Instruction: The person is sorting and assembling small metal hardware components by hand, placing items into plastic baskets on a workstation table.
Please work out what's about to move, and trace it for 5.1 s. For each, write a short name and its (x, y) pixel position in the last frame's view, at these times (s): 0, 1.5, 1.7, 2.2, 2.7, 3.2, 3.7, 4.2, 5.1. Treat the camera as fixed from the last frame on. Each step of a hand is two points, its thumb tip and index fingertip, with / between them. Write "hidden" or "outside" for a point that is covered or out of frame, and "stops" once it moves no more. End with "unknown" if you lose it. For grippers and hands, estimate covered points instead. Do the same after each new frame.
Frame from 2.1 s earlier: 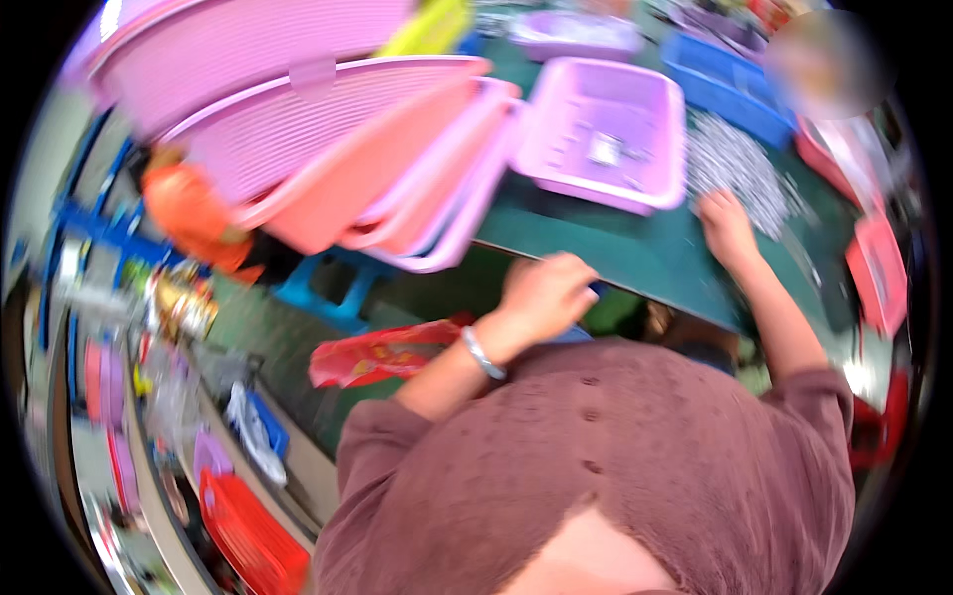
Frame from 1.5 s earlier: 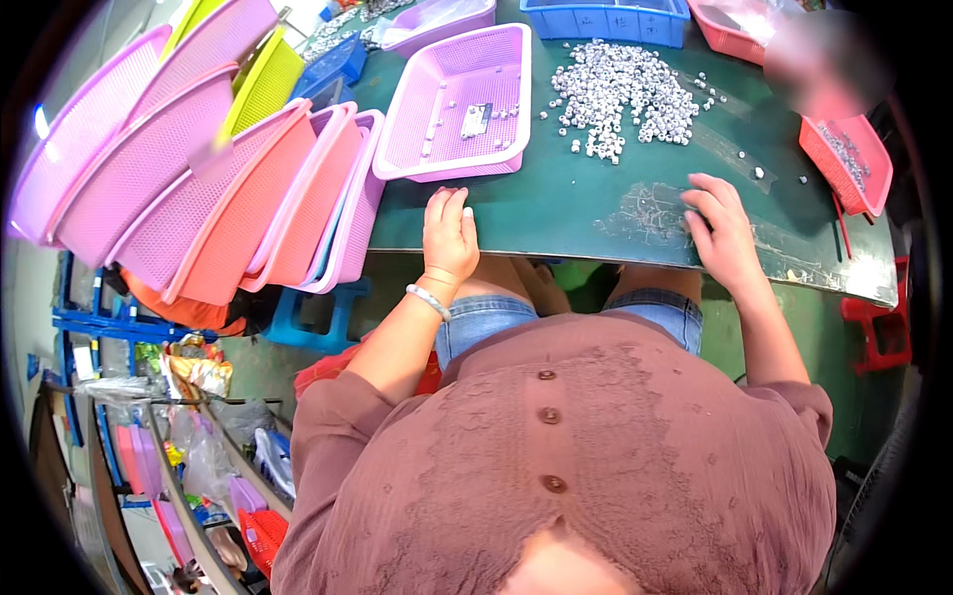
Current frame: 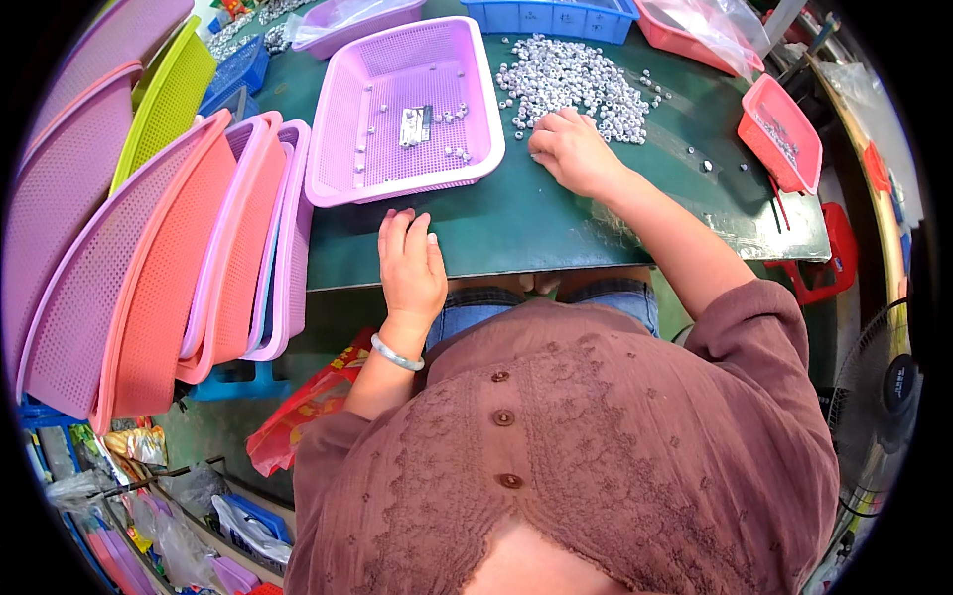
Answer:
left hand: (429, 238)/(426, 217) (529, 195)/(535, 210) (526, 196)/(533, 208) (529, 194)/(537, 203) (538, 191)/(543, 196) (551, 202)/(548, 185) (550, 210)/(549, 190) (531, 204)/(537, 196) (525, 189)/(538, 191)
right hand: (542, 157)/(536, 152) (552, 197)/(545, 173) (549, 196)/(540, 173) (555, 192)/(544, 173) (557, 195)/(548, 190) (562, 196)/(554, 176) (563, 198)/(556, 180) (569, 174)/(565, 161) (554, 179)/(551, 169)

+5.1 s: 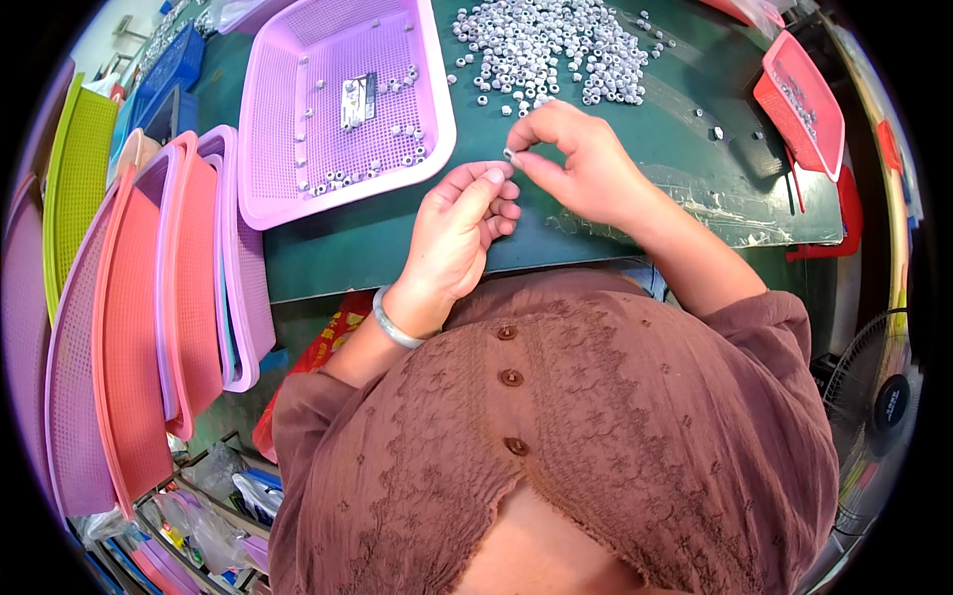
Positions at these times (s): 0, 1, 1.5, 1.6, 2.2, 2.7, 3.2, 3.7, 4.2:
small silver metal bead: (508, 153) (508, 188) (507, 193) (507, 194) hidden hidden hidden hidden hidden
left hand: (491, 172)/(508, 172) (504, 192)/(507, 184) (508, 206)/(508, 199) (505, 202)/(503, 202) (513, 203)/(512, 186) (510, 206)/(513, 185) (510, 203)/(515, 184) (510, 202)/(513, 180) (536, 188)/(527, 150)
right hand: (527, 160)/(522, 148) (525, 193)/(522, 169) (527, 202)/(525, 192) (554, 187)/(552, 169) outside outside outside outside outside

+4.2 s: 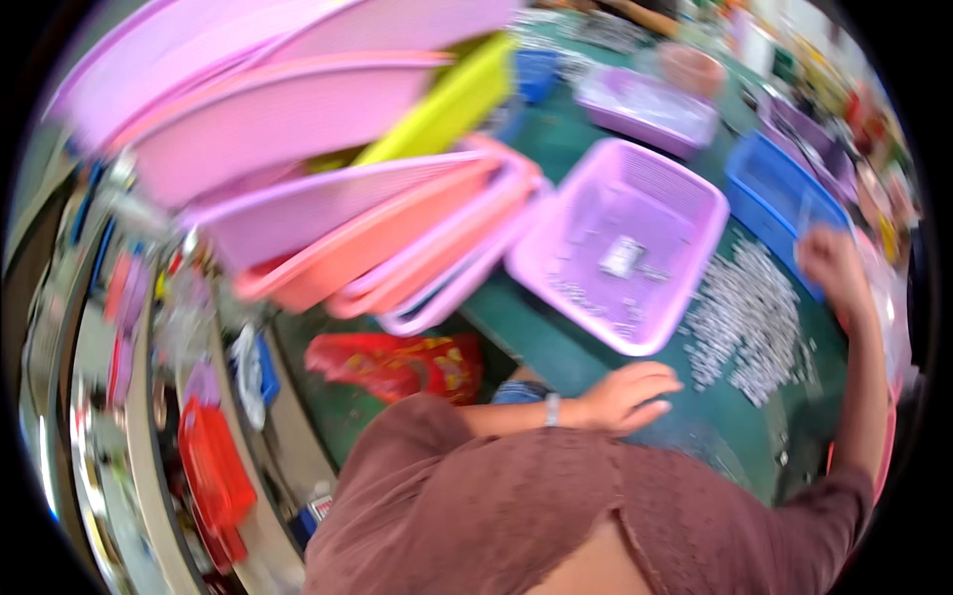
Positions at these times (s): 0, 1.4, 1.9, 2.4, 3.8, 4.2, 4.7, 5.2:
small silver metal bead: hidden hidden hidden hidden (661, 350) (634, 385) stops
left hand: (661, 407)/(677, 383) (294, 251)/(310, 242) (309, 252)/(312, 248) (403, 368)/(407, 359) (613, 394)/(622, 385) (623, 393)/(633, 378) stops
right hand: (805, 259)/(806, 260) (550, 407)/(537, 392) (539, 409)/(533, 396) (695, 376)/(701, 351) (662, 357)/(662, 342) (637, 393)/(641, 377) stops

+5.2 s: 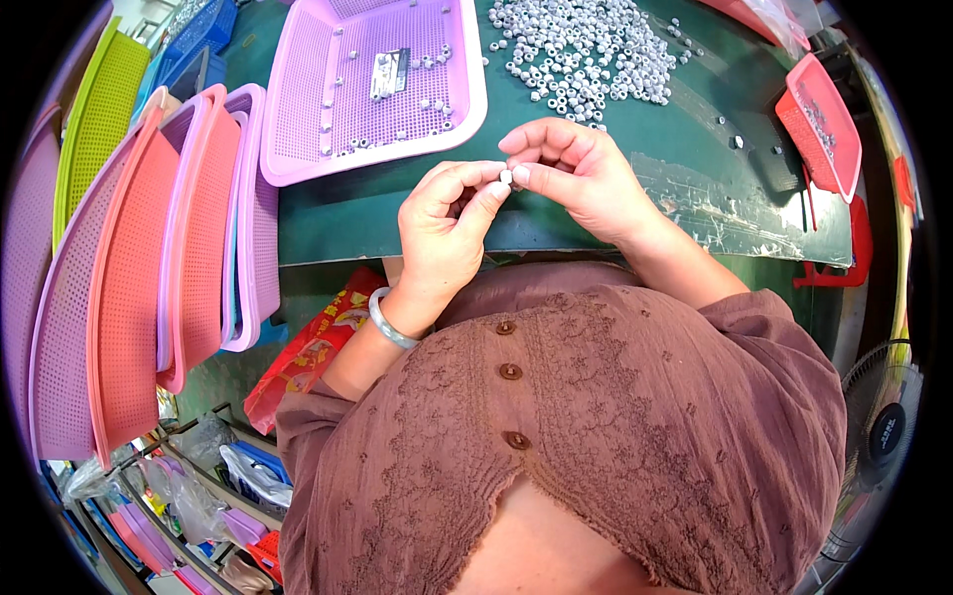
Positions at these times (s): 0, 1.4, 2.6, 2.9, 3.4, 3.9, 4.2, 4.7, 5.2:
small silver metal bead: (541, 156) (541, 156) (541, 156) (541, 156) (510, 179) (517, 173) (518, 173) stops
small silver metal bead: (506, 176) (504, 179) (503, 177) (478, 183) hidden hidden hidden hidden hidden
left hand: (501, 186)/(502, 171) (503, 193)/(495, 163) (504, 191)/(488, 149) (482, 188)/(483, 162) (497, 181)/(507, 182) (499, 172)/(516, 178) (501, 171)/(520, 180) (513, 180)/(525, 169) (521, 187)/(529, 167)
right hand: (519, 171)/(506, 148) (523, 180)/(511, 144) (523, 182)/(512, 138) (545, 149)/(536, 131) (524, 188)/(519, 170) (535, 176)/(530, 168) (535, 175)/(528, 170) (541, 177)/(536, 166) (542, 180)/(538, 166)

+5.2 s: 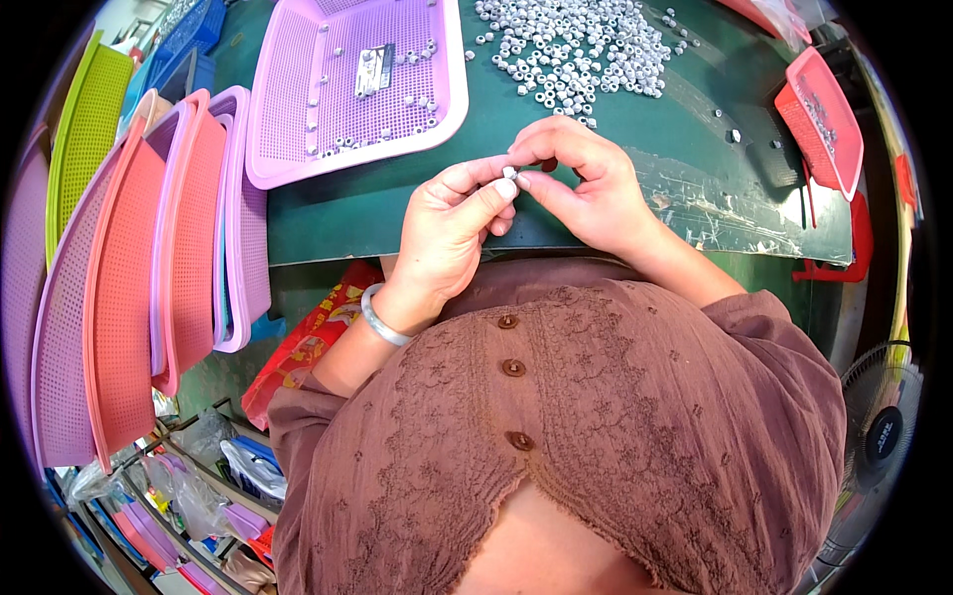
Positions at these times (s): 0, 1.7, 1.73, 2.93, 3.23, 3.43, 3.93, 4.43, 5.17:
small silver metal bead: (509, 173) (505, 174) (505, 174) (502, 174) (498, 176) (497, 178) (496, 177) (486, 198) (361, 293)
left hand: (505, 184)/(514, 164) (494, 179)/(507, 173) (493, 179)/(507, 173) (494, 185)/(502, 176) (492, 187)/(500, 180) (491, 189)/(499, 183) (484, 190)/(494, 186) (475, 208)/(481, 214) (359, 294)/(376, 297)
right hand: (527, 177)/(522, 164) (521, 180)/(517, 165) (521, 180)/(517, 166) (514, 181)/(507, 169) (511, 184)/(504, 172) (510, 187)/(503, 175) (509, 181)/(497, 175) (495, 207)/(491, 200) (360, 304)/(350, 305)

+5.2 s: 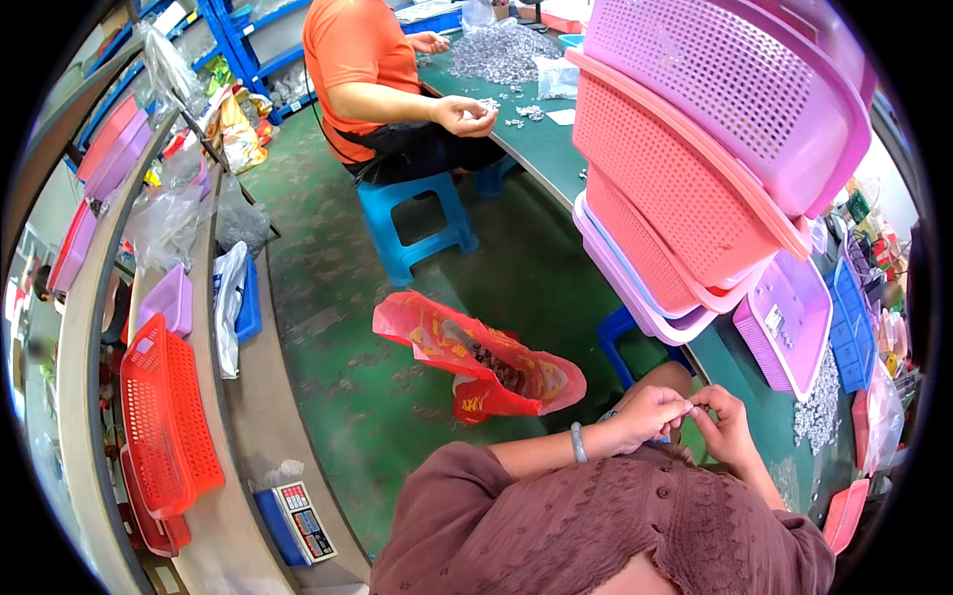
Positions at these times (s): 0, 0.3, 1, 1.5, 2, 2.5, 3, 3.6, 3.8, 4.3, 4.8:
small silver metal bead: (689, 405) (679, 402) (673, 390) (675, 388) (669, 387) (664, 383) (669, 388) (681, 397) (688, 404) (694, 406) (716, 427)
left hand: (688, 404)/(687, 416) (679, 399)/(680, 411) (674, 389)/(670, 402) (674, 386)/(673, 400) (667, 384)/(664, 398) (662, 380)/(660, 392) (663, 382)/(663, 394) (675, 390)/(674, 405) (681, 395)/(679, 409) (692, 400)/(689, 416) (712, 422)/(705, 437)
right hand: (694, 411)/(692, 405) (684, 409)/(683, 401) (680, 397)/(678, 387) (678, 395)/(678, 386) (673, 394)/(672, 385) (673, 388)/(670, 380) (674, 391)/(671, 384) (687, 401)/(686, 395) (692, 406)/(692, 400) (703, 412)/(701, 407) (720, 435)/(720, 429)

